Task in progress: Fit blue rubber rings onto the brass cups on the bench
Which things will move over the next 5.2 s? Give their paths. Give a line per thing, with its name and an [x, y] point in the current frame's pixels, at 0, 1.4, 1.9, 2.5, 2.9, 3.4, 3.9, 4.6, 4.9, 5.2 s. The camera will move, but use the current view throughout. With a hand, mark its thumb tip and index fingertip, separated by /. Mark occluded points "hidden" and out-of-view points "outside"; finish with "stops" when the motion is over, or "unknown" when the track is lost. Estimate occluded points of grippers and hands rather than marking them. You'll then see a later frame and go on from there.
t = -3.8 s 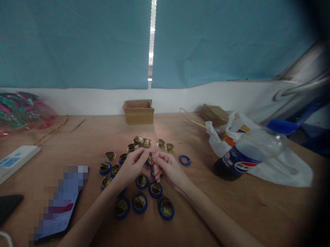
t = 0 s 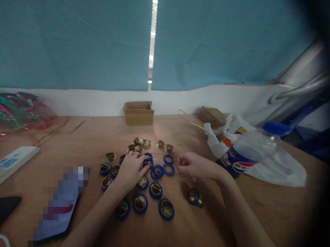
blue rubber ring: [148, 158] [143, 149] [150, 152] [160, 163] [163, 162] [165, 164] [168, 165] [165, 164] [158, 156] [154, 153]
brass cup: [169, 148] [168, 148] [164, 155] [168, 162] [162, 162] [163, 163] [168, 164] [167, 164] [161, 156] [154, 155]
left hand: [149, 165]/[149, 160] [142, 154]/[147, 144] [151, 157]/[150, 144] [160, 166]/[163, 154] [163, 168]/[165, 155] [163, 170]/[168, 157] [169, 173]/[172, 158] [167, 168]/[169, 158] [159, 158]/[161, 149] [152, 154]/[154, 146]
right hand: [179, 171]/[181, 172] [168, 145]/[171, 148] [162, 147]/[161, 149] [166, 146]/[165, 153] [170, 147]/[161, 155] [172, 151]/[164, 153] [175, 153]/[165, 155] [172, 154]/[162, 150] [167, 152]/[158, 148] [159, 154]/[153, 150]

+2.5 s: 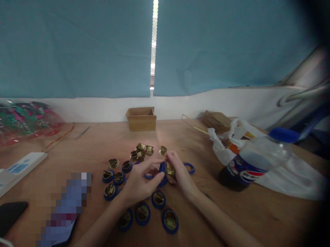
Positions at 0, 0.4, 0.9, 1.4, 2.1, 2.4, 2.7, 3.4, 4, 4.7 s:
blue rubber ring: [162, 171] [165, 170] [167, 171] [170, 173] [167, 172] [160, 163] [155, 160] [156, 162] stops
brass cup: [170, 169] [164, 170] [165, 170] [170, 173] [169, 172] [163, 164] [156, 162] [156, 164] stops
left hand: [162, 173]/[165, 162] [165, 176]/[167, 162] [166, 178]/[170, 164] [171, 181]/[174, 166] [170, 177]/[171, 165] [161, 166]/[163, 156] [154, 161]/[156, 152] [155, 164]/[153, 159] [157, 167]/[155, 161] [155, 164]/[153, 162]
right hand: [168, 152]/[167, 160] [172, 154]/[163, 162] [175, 159]/[166, 160] [177, 161]/[167, 162] [174, 161]/[164, 157] [169, 159]/[160, 155] [161, 161]/[154, 157] [163, 164]/[161, 161] [168, 164]/[164, 161] [161, 162]/[158, 165]

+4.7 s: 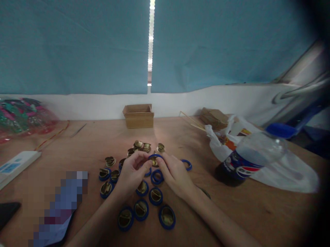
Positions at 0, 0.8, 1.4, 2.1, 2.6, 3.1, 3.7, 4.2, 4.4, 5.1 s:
blue rubber ring: [155, 158] [153, 160] [152, 158] [151, 156] [145, 158] [142, 154] [142, 153] [143, 154] stops
brass cup: [155, 161] [153, 162] [151, 160] [150, 153] [143, 158] [140, 154] [140, 154] [141, 154] [142, 152] [146, 154]
left hand: [152, 161]/[150, 159] [152, 159]/[150, 160] [151, 157]/[149, 156] [151, 160]/[145, 156] [153, 159]/[148, 151] [150, 155]/[146, 147] [151, 158]/[147, 148] [151, 158]/[147, 147] [151, 158]/[145, 145] [146, 154]/[146, 146]
right hand: [158, 159]/[155, 162] [155, 160]/[161, 175] [154, 158]/[158, 171] [153, 162]/[152, 153] [154, 166]/[150, 156] [165, 157]/[166, 157] [159, 162]/[162, 163] [162, 154]/[162, 156] stops

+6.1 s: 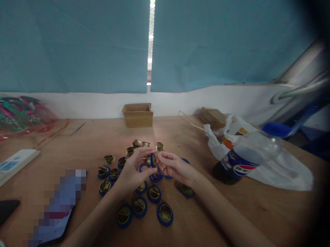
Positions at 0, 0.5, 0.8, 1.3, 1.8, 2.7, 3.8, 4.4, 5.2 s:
left hand: [156, 170]/[152, 150] [156, 170]/[153, 151] [157, 171]/[154, 152] [156, 169]/[153, 151] [157, 170]/[154, 152] [157, 168]/[154, 154] [147, 155]/[153, 153] [153, 161]/[155, 151] [151, 169]/[155, 157]
right hand: [159, 157]/[161, 162] [159, 157]/[162, 162] [158, 157]/[160, 162] [158, 158]/[159, 160] [157, 159]/[159, 161] [155, 158]/[158, 162] [153, 157]/[155, 167] [154, 159]/[158, 155] [154, 167]/[150, 163]

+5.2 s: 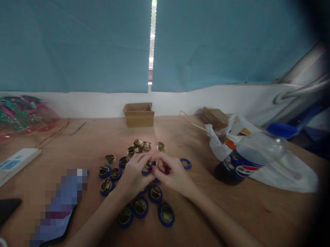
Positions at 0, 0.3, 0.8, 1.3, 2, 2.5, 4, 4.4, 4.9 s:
blue rubber ring: [154, 165] [156, 167] [179, 162] [185, 178] [184, 175] stops
brass cup: hidden hidden [179, 161] [185, 176] [184, 173] stops
blue rubber ring: [158, 175] [158, 175] [158, 175] [158, 175] [148, 159] [145, 157] [151, 157] [154, 160] [160, 165]
brass cup: [161, 146] [161, 146] [161, 146] [161, 146] [161, 146] [161, 146] [164, 159] [162, 161] [163, 166]
left hand: [153, 169]/[157, 157] [152, 171]/[153, 146] [157, 176]/[159, 162] [160, 184]/[159, 169] [149, 163]/[150, 151] [147, 160]/[148, 152] [149, 150]/[153, 162] [154, 155]/[157, 159] [160, 164]/[163, 159]
right hand: [155, 167]/[151, 163] [152, 170]/[148, 169] [171, 153]/[179, 156] [183, 171]/[187, 169] [185, 173]/[188, 169] [173, 159]/[177, 160] [166, 153]/[158, 152] [161, 156]/[157, 155] [161, 154]/[156, 154]

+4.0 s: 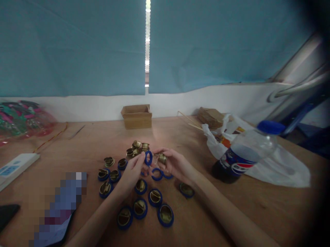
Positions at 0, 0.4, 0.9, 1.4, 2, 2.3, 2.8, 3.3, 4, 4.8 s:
blue rubber ring: [148, 158] [152, 161] [158, 166] [162, 169] [158, 162] [153, 156] [150, 156] [151, 156] [153, 160] [152, 157]
brass cup: [162, 159] [160, 161] [161, 167] [159, 169] [160, 163] [153, 158] [150, 157] [151, 158] [153, 163] [152, 159]
left hand: [146, 152]/[151, 162] [152, 156]/[155, 159] [158, 165]/[161, 159] [164, 176]/[166, 162] [159, 166]/[163, 154] [148, 155]/[153, 146] [148, 156]/[150, 147] [148, 158]/[146, 153] [147, 163]/[147, 160] [144, 160]/[147, 157]
right hand: [164, 153]/[155, 152] [159, 156]/[154, 156] [159, 155]/[154, 155] [165, 157]/[155, 160] [167, 153]/[154, 152] [157, 154]/[153, 150] [154, 157]/[150, 151] [157, 158]/[156, 158] stops

